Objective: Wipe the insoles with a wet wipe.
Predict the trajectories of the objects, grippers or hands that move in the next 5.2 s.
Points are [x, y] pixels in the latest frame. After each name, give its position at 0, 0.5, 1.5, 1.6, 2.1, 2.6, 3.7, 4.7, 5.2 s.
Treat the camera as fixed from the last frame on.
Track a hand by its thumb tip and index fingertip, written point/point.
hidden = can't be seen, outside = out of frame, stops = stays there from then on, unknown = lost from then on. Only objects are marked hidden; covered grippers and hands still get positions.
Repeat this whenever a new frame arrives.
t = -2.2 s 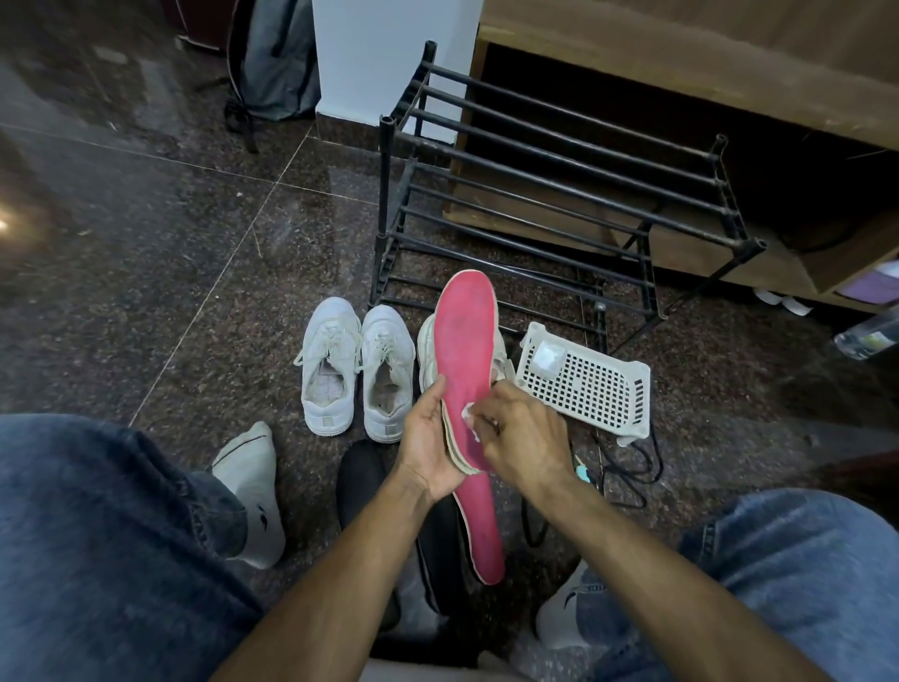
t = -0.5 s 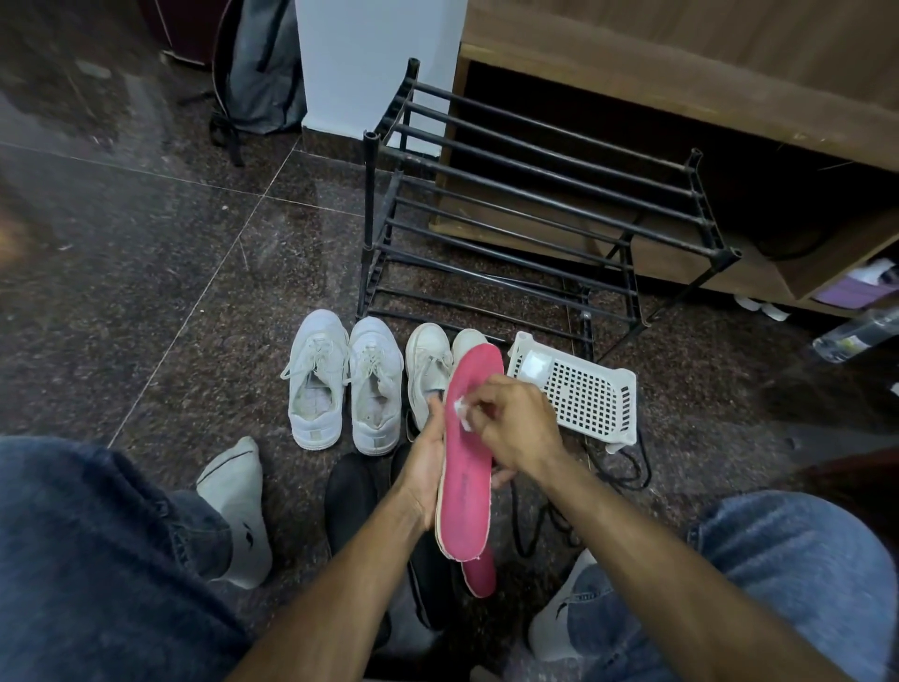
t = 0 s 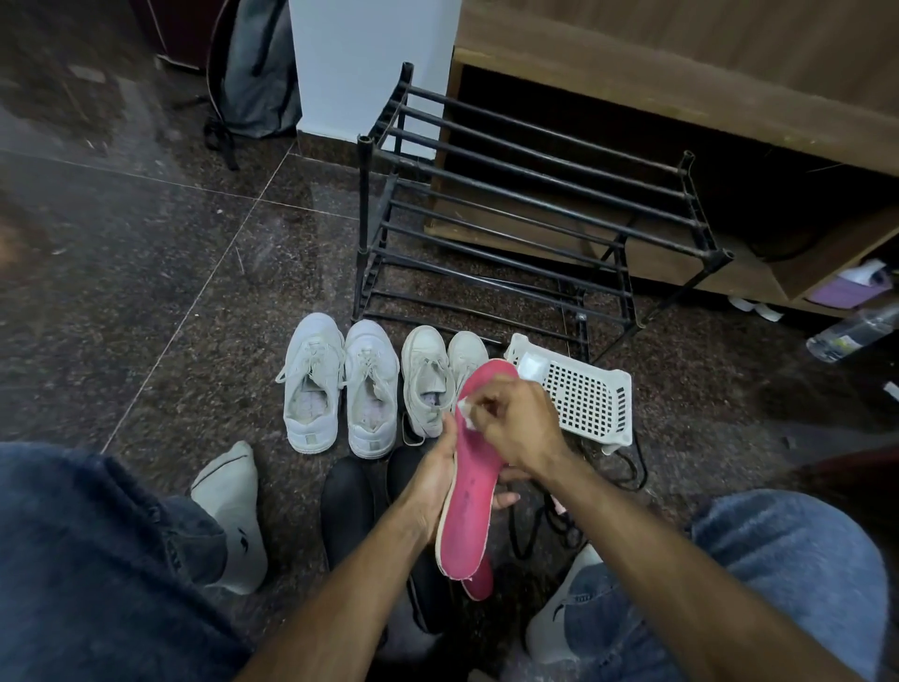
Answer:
pink insole: [475, 471] [472, 479] [460, 488] [467, 490] [462, 487] [473, 502] [476, 496] [457, 461] [440, 442]
white wet wipe: [466, 412] [477, 420] [455, 443] [469, 423] [454, 448] [462, 450] [455, 440] [459, 441] [449, 425]
left hand: [452, 412]/[512, 433] [467, 407]/[513, 423] [430, 397]/[478, 414] [436, 400]/[483, 416] [439, 397]/[487, 419] [443, 404]/[489, 432] [443, 403]/[491, 425] [413, 385]/[467, 402] [428, 398]/[472, 416]
right hand: [474, 404]/[463, 403] [479, 409]/[475, 414] [462, 434]/[452, 429] [475, 410]/[469, 405] [458, 437]/[452, 439] [450, 447]/[447, 448] [455, 433]/[448, 430] [458, 439]/[461, 437] [448, 422]/[448, 415]

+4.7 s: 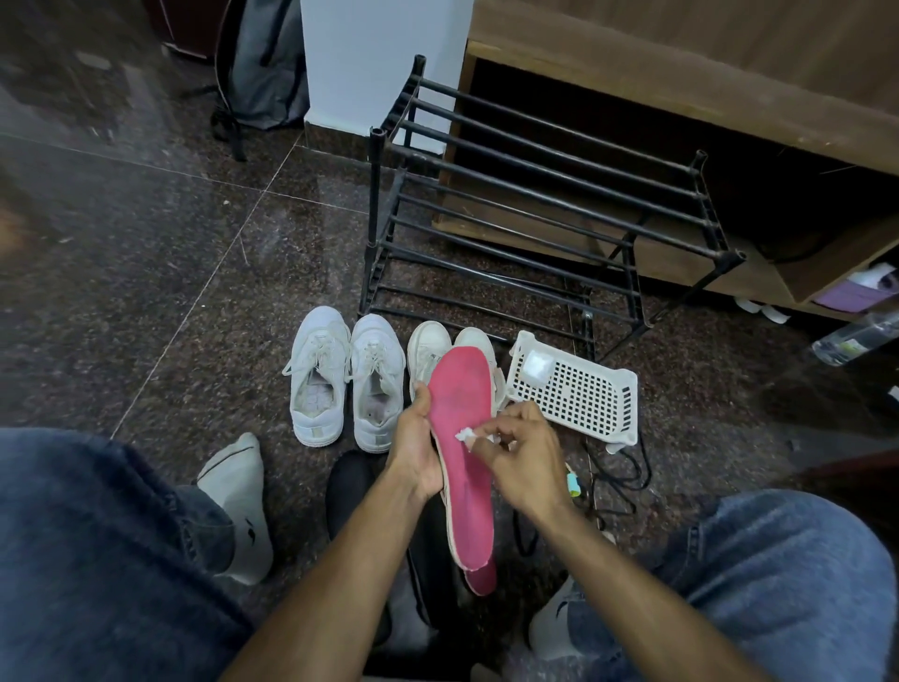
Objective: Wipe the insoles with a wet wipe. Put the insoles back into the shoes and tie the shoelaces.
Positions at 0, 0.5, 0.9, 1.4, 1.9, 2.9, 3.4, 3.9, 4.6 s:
pink insole: [465, 457] [448, 438] [433, 406] [422, 403] [425, 403] [519, 487] [500, 489] [500, 489] [497, 481]
white wet wipe: [468, 437] [458, 421] [438, 439] [436, 464] [444, 449] [533, 516] [515, 528] [551, 369] [538, 368]
left hand: [422, 380]/[476, 398] [437, 394]/[481, 412] [400, 382]/[464, 392] [385, 388]/[451, 386] [388, 382]/[453, 385] [426, 526]/[422, 521] [404, 506]/[404, 504] [442, 423]/[447, 390] [431, 461]/[443, 432]
right hand: [467, 436]/[470, 434] [457, 418]/[457, 411] [448, 446]/[435, 436] [443, 472]/[429, 468] [447, 453]/[441, 447] [532, 508]/[536, 515] [510, 518]/[516, 525] [556, 371]/[550, 368] [497, 486]/[515, 487]

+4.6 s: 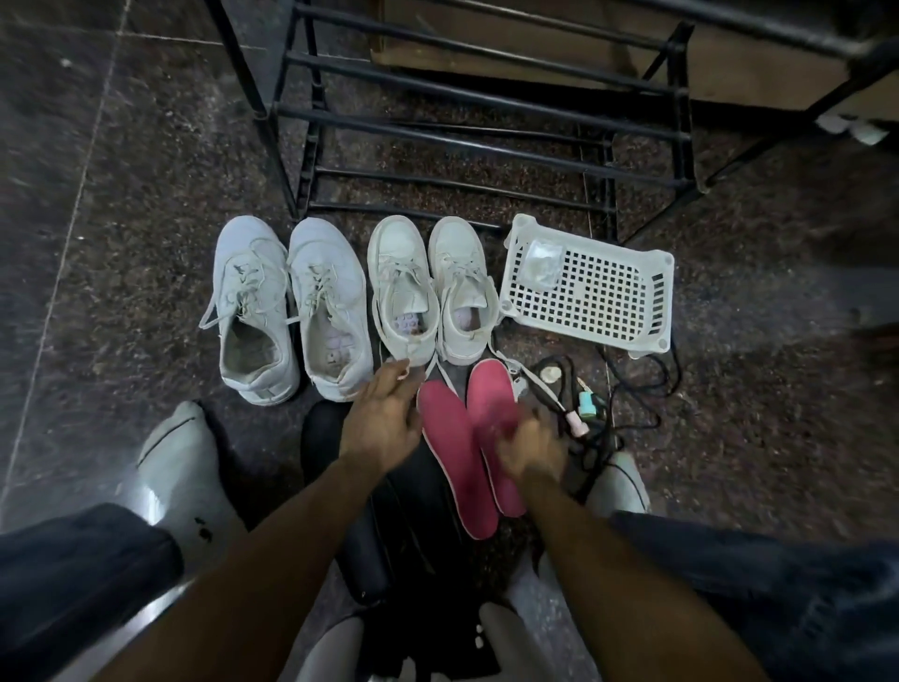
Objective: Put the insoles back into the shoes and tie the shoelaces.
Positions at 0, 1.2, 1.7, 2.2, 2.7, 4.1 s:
pink insole: [494, 426] [504, 411] [432, 415] [512, 381] [517, 332] [476, 321]
left hand: [409, 416]/[421, 376] [439, 455]/[436, 460] [440, 451]/[444, 459] [440, 390]/[452, 394] [467, 309]/[462, 293] [469, 294]/[459, 290]
right hand: [495, 427]/[518, 420] [487, 452]/[513, 444] [415, 468]/[440, 409] [499, 393]/[506, 370] [531, 354]/[548, 341] [466, 340]/[491, 329]

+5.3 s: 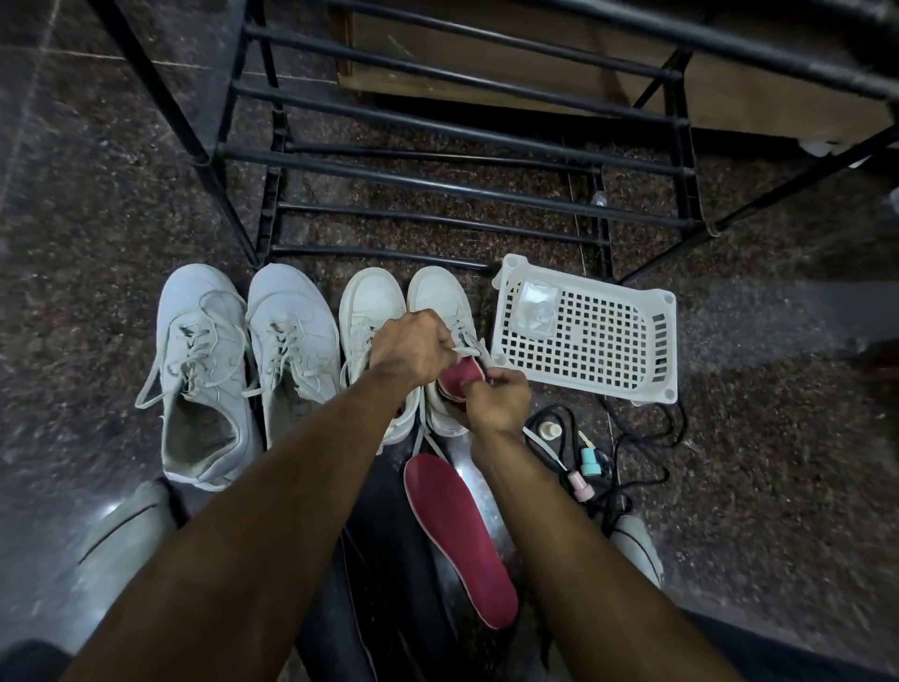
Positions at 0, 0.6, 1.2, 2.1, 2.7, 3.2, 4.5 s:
pink insole: [461, 537] [461, 537] [461, 537] [452, 510] [461, 521] [471, 455] [427, 449]
cream sneaker: [369, 335] [369, 335] [369, 335] [369, 335] [380, 364] [385, 372] [386, 395]
left hand: [453, 353]/[449, 353] [455, 351]/[449, 351] [451, 353]/[449, 352] [363, 369]/[363, 345] [364, 384]/[347, 370] [375, 410]/[377, 383] [395, 394]/[390, 398]
right hand: [460, 379]/[477, 371] [465, 364]/[472, 357] [463, 421]/[451, 392] [441, 540]/[480, 489] [450, 555]/[475, 494] [455, 507]/[487, 456] [401, 510]/[450, 439]

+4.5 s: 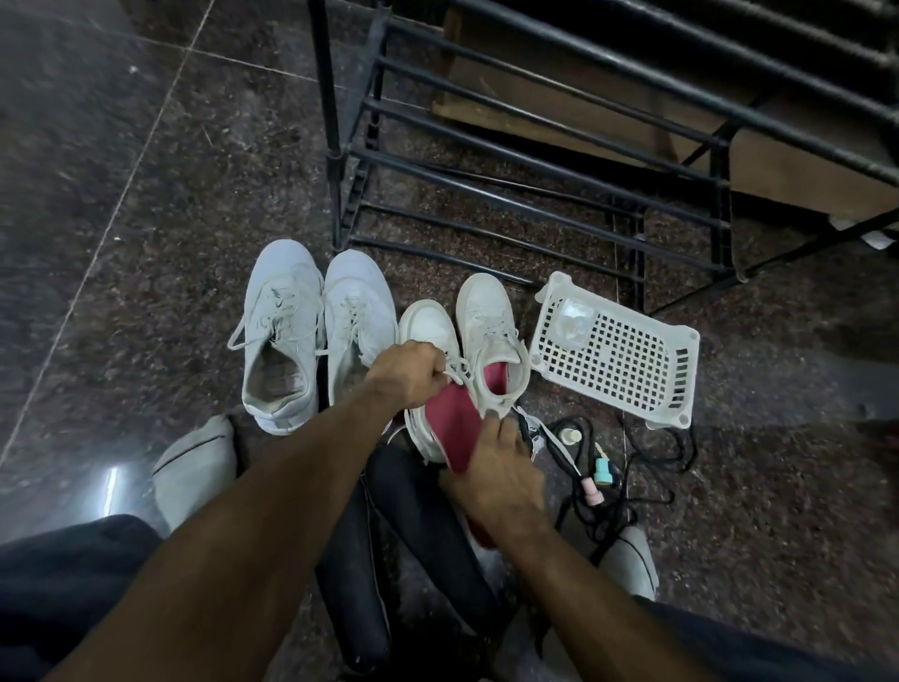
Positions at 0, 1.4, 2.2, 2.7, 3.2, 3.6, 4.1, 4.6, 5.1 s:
pink insole: [458, 433] [455, 428] [444, 416] [443, 415] [442, 415] [441, 415] [443, 424] stops
black insole: [433, 532] [433, 532] [433, 532] [433, 532] [433, 532] [433, 532] [414, 523] [428, 516] [419, 419]
white sneaker: [358, 326] [358, 326] [358, 326] [358, 326] [358, 326] [358, 326] [358, 326] [358, 326] [358, 357]
left hand: [443, 375]/[437, 379] [445, 383]/[436, 388] [446, 383]/[443, 380] [447, 384]/[442, 383] [446, 386]/[441, 387] [447, 388]/[445, 385] [361, 366]/[363, 348] [346, 394]/[347, 387] [352, 414]/[346, 409]
right hand: [440, 470]/[488, 419] [466, 452]/[483, 439] [458, 429]/[457, 439] [466, 422]/[474, 416] [450, 459]/[453, 441] [444, 457]/[447, 437] [407, 565]/[452, 492] [433, 564]/[455, 497] [406, 485]/[435, 433]

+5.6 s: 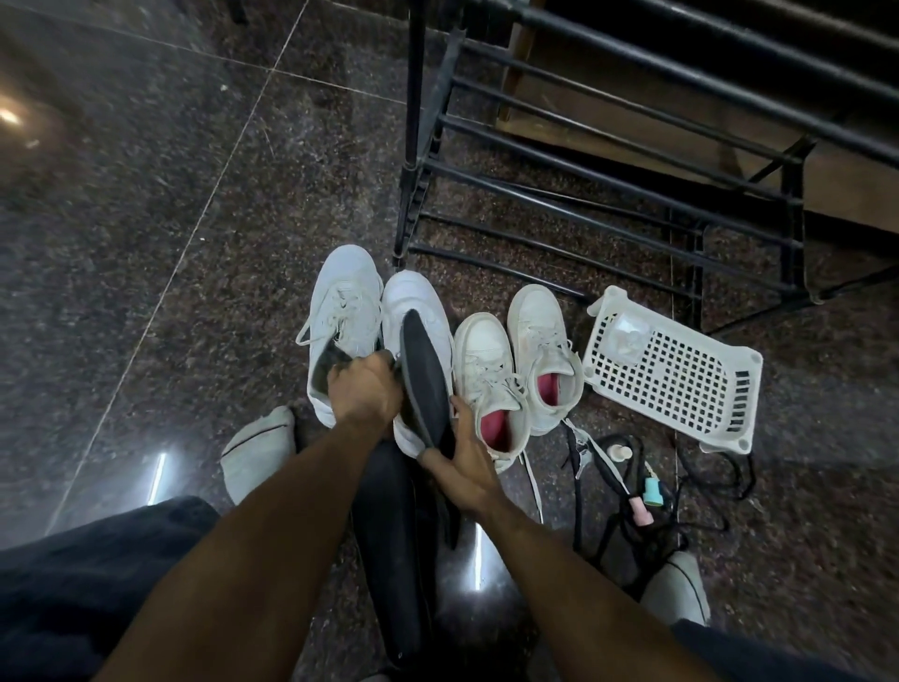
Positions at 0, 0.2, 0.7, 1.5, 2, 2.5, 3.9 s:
black insole: [431, 408] [449, 418] [457, 445] [461, 427] [464, 496] [427, 448] [421, 421]
white sneaker: [412, 359] [414, 372] [418, 378] stops
left hand: [389, 372]/[385, 370] [388, 389]/[382, 378] [408, 403]/[410, 384] [420, 382]/[412, 379] [424, 380]/[415, 382] stops
right hand: [411, 446]/[441, 394] [441, 456]/[465, 405] [441, 466]/[462, 416] [433, 466]/[463, 416] [461, 529]/[482, 491] [405, 461]/[450, 429] [437, 423]/[463, 391]

